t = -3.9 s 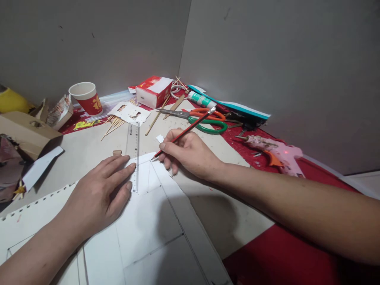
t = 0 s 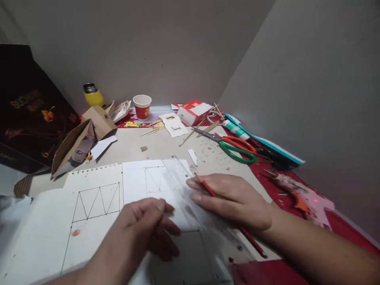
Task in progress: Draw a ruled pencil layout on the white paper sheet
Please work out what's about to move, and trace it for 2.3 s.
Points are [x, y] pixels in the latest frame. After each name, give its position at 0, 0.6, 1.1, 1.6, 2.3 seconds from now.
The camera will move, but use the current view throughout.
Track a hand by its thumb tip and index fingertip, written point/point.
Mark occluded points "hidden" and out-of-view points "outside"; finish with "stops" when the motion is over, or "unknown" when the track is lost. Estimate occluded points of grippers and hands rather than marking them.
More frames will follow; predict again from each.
clear plastic ruler: [195, 212] [160, 220] [160, 220] [159, 225] [179, 224]
red pencil: [229, 214] [226, 183] [218, 187] [210, 188] hidden
left hand: [173, 201]/[175, 216] [168, 182]/[154, 184] [163, 181]/[156, 182] [168, 218]/[174, 188] [178, 216]/[170, 188]
right hand: [197, 202]/[186, 197] [201, 168]/[191, 164] [197, 167]/[187, 166] [193, 168]/[185, 172] unknown

